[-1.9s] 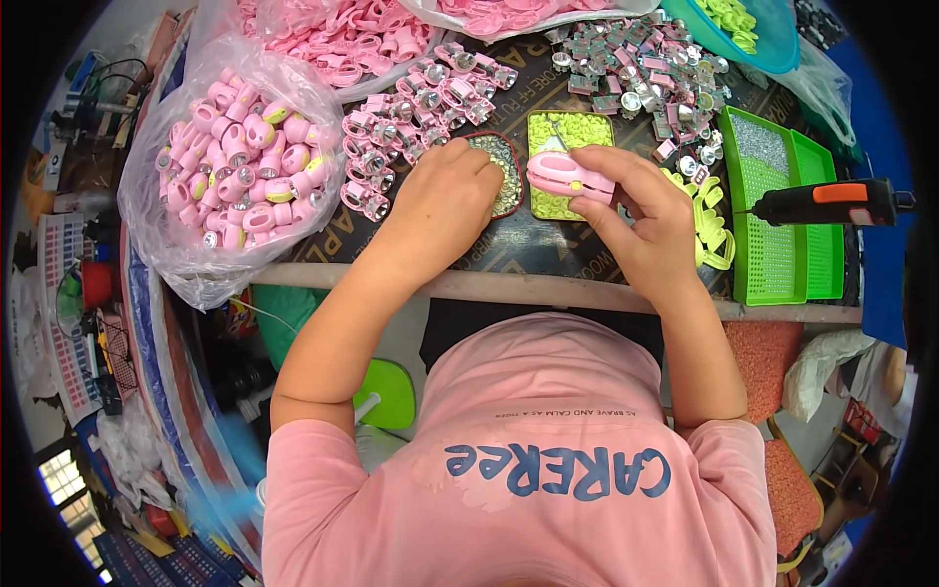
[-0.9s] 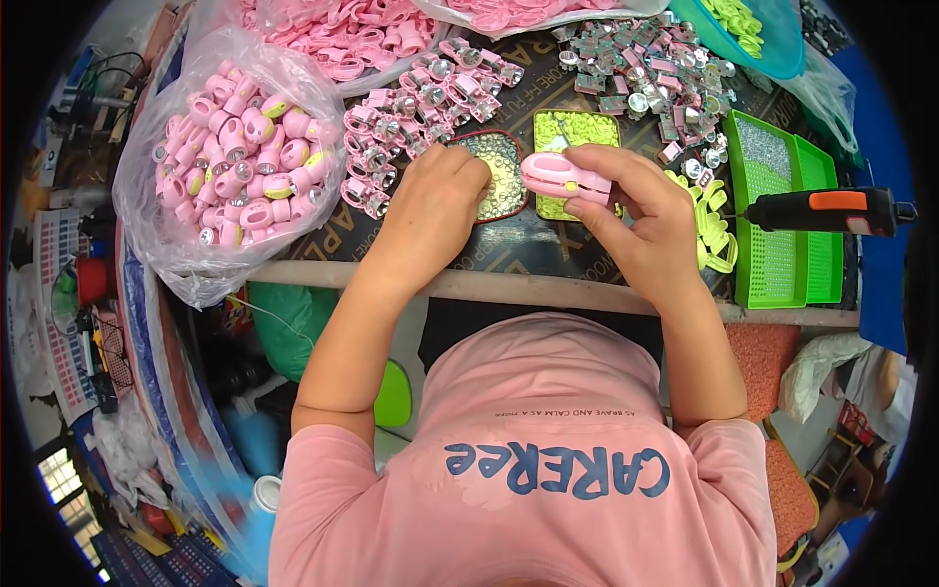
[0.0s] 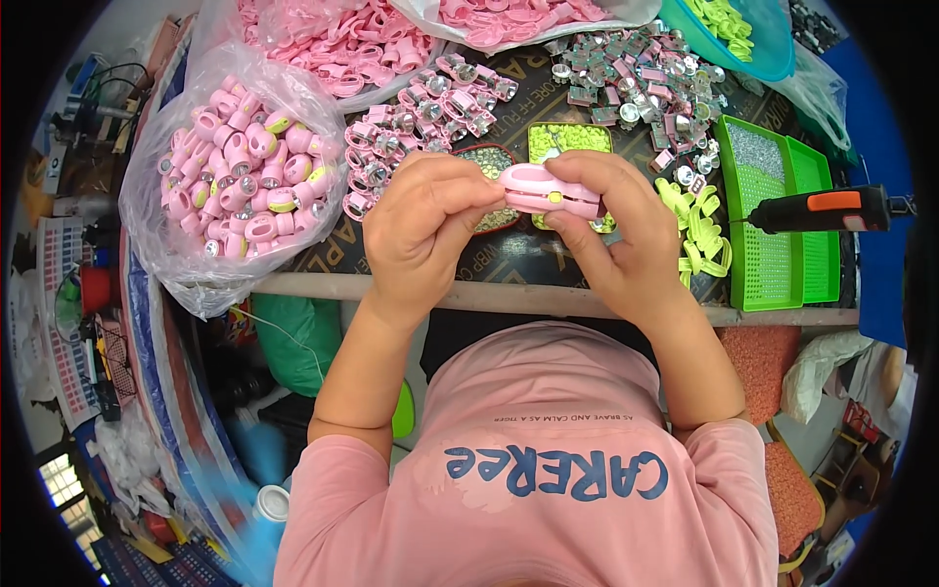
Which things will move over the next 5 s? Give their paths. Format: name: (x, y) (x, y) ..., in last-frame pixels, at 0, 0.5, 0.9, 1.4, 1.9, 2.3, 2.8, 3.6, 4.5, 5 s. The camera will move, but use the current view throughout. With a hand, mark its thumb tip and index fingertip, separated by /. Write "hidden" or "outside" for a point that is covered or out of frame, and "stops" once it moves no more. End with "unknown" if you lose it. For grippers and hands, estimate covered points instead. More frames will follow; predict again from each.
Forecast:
pink toy flashlight: (547, 191) (580, 166) (599, 175) (592, 159) (582, 166) (567, 169) (541, 147) (519, 163) (583, 192) (595, 198)
left hand: (495, 200)/(495, 189) (530, 202)/(489, 152) (564, 195)/(578, 127) (574, 217)/(557, 97) (573, 187)/(569, 135) (554, 95)/(568, 143) (484, 97)/(566, 114) (466, 112)/(537, 119) (544, 126)/(587, 163) (555, 123)/(598, 150)
right hand: (554, 214)/(557, 164) (587, 188)/(597, 139) (589, 193)/(605, 131) (594, 187)/(604, 134) (600, 197)/(616, 141) (578, 163)/(593, 149) outside (680, 238)/(689, 217) (605, 215)/(603, 183) (605, 228)/(614, 189)

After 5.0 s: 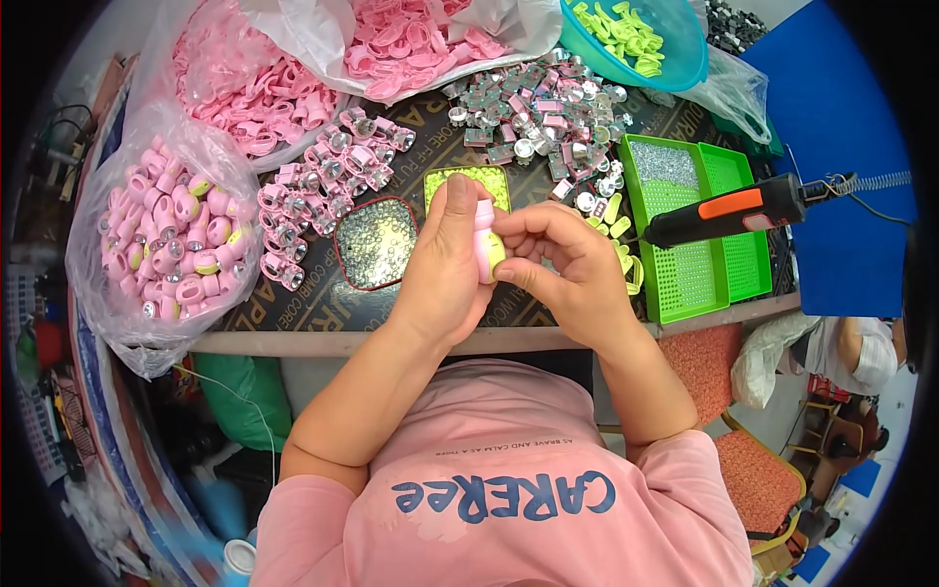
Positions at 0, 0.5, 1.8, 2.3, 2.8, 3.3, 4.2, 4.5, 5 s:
pink toy flashlight: (486, 242) (531, 250) (534, 316) (533, 316) (540, 318) (543, 316) (549, 316) (531, 326) (534, 321)
yellow-green battery cover: (496, 252) (551, 245) (551, 306) (550, 307) (554, 304) (558, 301) (563, 303) (544, 316) (545, 315)
black and orange electric screwdriver: (726, 213) (726, 213) (773, 270) (763, 268) (790, 286) (711, 314) (690, 348) (804, 296) (813, 271)
left hand: (440, 175)/(487, 194) (516, 259)/(492, 186) (521, 332)/(533, 310) (519, 333)/(527, 313) (529, 335)/(538, 300) (534, 333)/(536, 304) (536, 335)/(544, 304) (518, 347)/(535, 335) (518, 350)/(536, 342)
right hand: (496, 270)/(501, 232) (543, 278)/(549, 237) (732, 243)/(745, 247) (720, 244)/(738, 248) (772, 257)/(778, 262) (627, 309)/(664, 295) (606, 330)/(643, 315) (759, 254)/(771, 263) (797, 242)/(798, 255)

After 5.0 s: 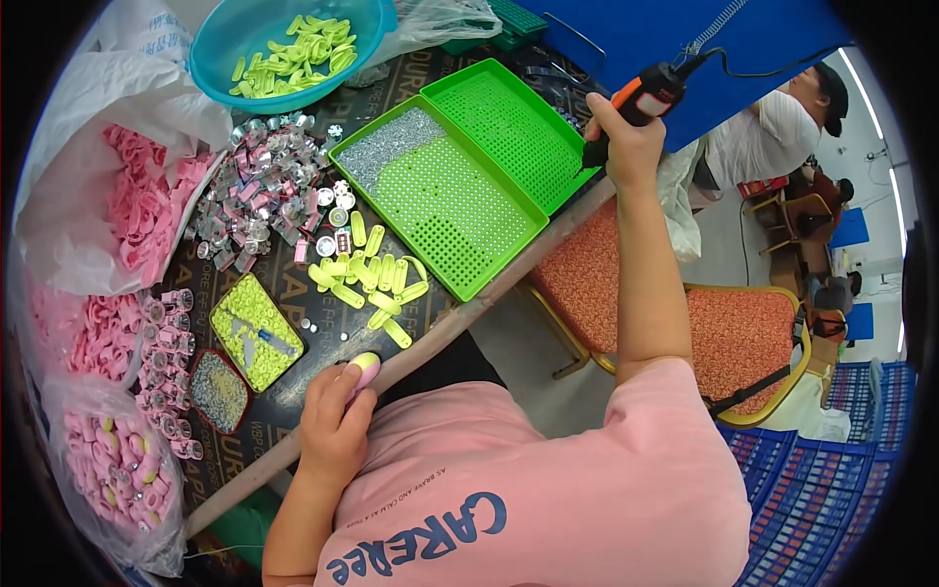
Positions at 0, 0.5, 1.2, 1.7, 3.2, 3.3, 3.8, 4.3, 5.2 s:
pink toy flashlight: (359, 373) (360, 374) (372, 371) (370, 375) (368, 376) (368, 376) (316, 375) (260, 371) (246, 396)
black and orange electric screwdriver: (634, 112) (632, 116) (440, 213) (360, 271) (368, 301) (370, 305) (355, 204) (396, 186) (396, 186)
left hand: (367, 403)/(369, 391) (369, 404)/(373, 390) (390, 387)/(385, 370) (388, 389)/(379, 373) (391, 393)/(380, 377) (392, 395)/(382, 380) (319, 384)/(304, 366) (257, 371)/(244, 353) (249, 419)/(221, 389)
right hand: (591, 98)/(602, 109) (587, 106)/(600, 114) (355, 244)/(357, 249) (281, 340)/(300, 322) (295, 382)/(310, 348) (299, 386)/(311, 352) (303, 286)/(298, 229) (277, 375)/(241, 351) (272, 397)/(239, 376)

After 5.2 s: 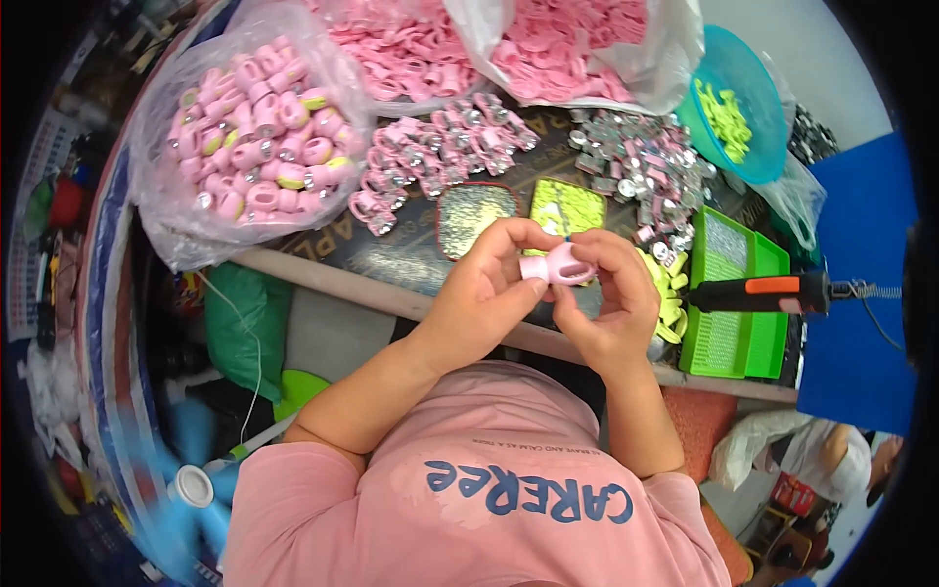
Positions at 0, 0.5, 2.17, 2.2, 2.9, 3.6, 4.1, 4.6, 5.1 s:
pink toy flashlight: (558, 266) (488, 258) hidden hidden hidden hidden hidden hidden hidden
pink flashlight half with reflector: hidden hidden hidden hidden hidden (491, 100) (503, 240) (544, 261) (531, 252)
left hand: (539, 280)/(547, 237) (468, 289)/(470, 227) (212, 191)/(203, 160) (210, 198)/(202, 165) (439, 112)/(459, 98) (489, 112)/(503, 93) (511, 267)/(524, 233) (562, 293)/(563, 241) (521, 241)/(532, 223)
right hand: (561, 287)/(577, 250) (497, 276)/(511, 237) (531, 240)/(535, 210) (527, 236)/(531, 207) (554, 271)/(554, 253) (582, 271)/(584, 253) (623, 327)/(629, 315) (610, 277)/(615, 263) (643, 196)/(650, 180)

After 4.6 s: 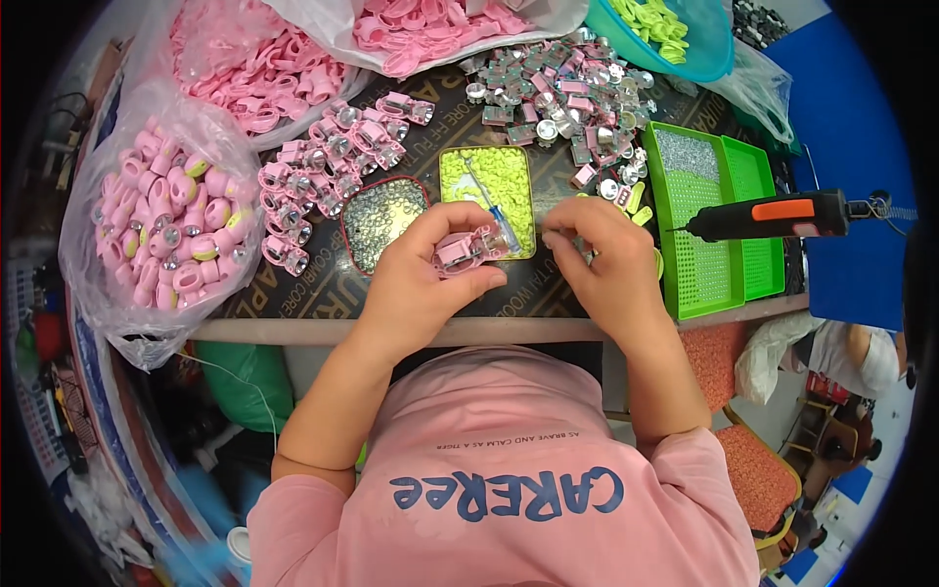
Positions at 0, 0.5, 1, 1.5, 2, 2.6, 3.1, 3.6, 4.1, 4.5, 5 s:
pink flashlight half with reflector: (469, 251) (451, 247) (394, 247) (363, 248) (398, 252) (421, 245) (444, 229) (444, 232) (450, 241) (450, 237) (442, 224)
pink flashlight shell half: hidden hidden hidden (427, 39) (489, 304) (505, 298) stops
small yellow-green switch button: hidden hidden hidden hidden hidden hidden hidden (492, 242) (481, 239) (472, 237) (460, 233)
left hand: (500, 281)/(486, 220) (434, 239)/(444, 212) (371, 239)/(389, 215) (374, 281)/(361, 210) (402, 276)/(399, 220) (428, 267)/(423, 218) (447, 251)/(444, 203) (440, 249)/(440, 201) (450, 258)/(464, 211) (446, 254)/(461, 206) (432, 244)/(442, 199)
right hand: (555, 243)/(556, 226) (572, 136)/(575, 116) (443, 102)/(439, 83) (419, 57)/(403, 32) (505, 314)/(494, 294) (521, 249)/(515, 251) (510, 246)/(505, 234) (499, 251)/(496, 236) (476, 262)/(479, 247) (478, 263)/(478, 245) (501, 259)/(470, 222)

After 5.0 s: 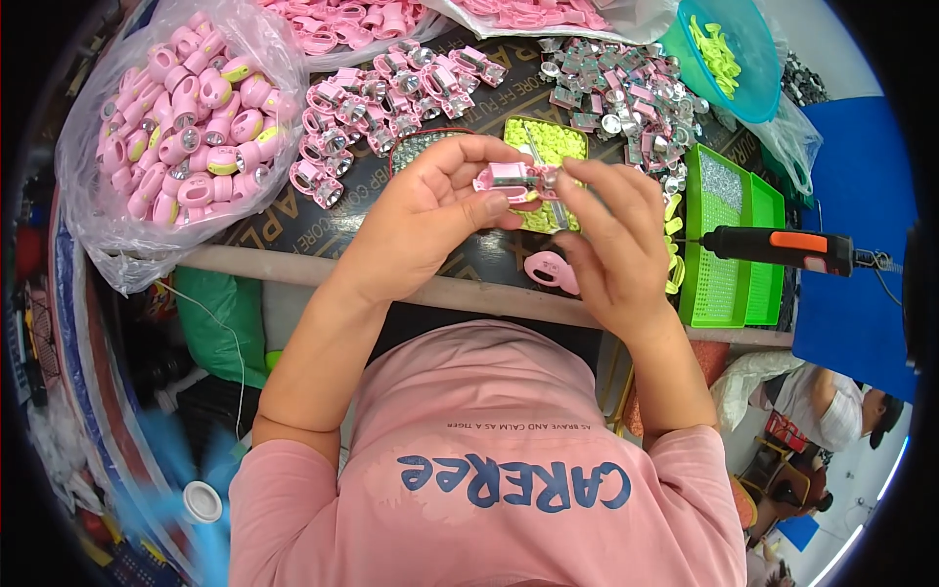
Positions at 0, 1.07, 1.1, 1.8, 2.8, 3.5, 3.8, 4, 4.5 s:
pink flashlight half with reflector: (515, 182) (538, 227) (535, 229) (535, 216) (568, 204) (560, 209) (563, 203) (571, 211) (663, 215)
pink flashlight shell half: (553, 270) (547, 212) (544, 214) (538, 197) (578, 185) (566, 191) (568, 186) (574, 193) (674, 197)
small yellow-green switch button: (531, 195) hidden hidden (538, 219) (578, 208) (563, 211) (570, 207) (580, 216) hidden
left hand: (504, 198)/(516, 158) (523, 250)/(526, 173) (523, 250)/(525, 170) (516, 218)/(526, 158) (526, 189)/(561, 150) (526, 187)/(547, 160) (539, 174)/(553, 150) (538, 199)/(569, 164) (484, 112)/(498, 98)
right hand: (562, 230)/(555, 185) (570, 242)/(576, 201) (566, 242)/(571, 201) (549, 238)/(557, 185) (572, 225)/(590, 170) (561, 232)/(573, 179) (564, 218)/(568, 170) (567, 224)/(577, 180) (646, 230)/(683, 189)

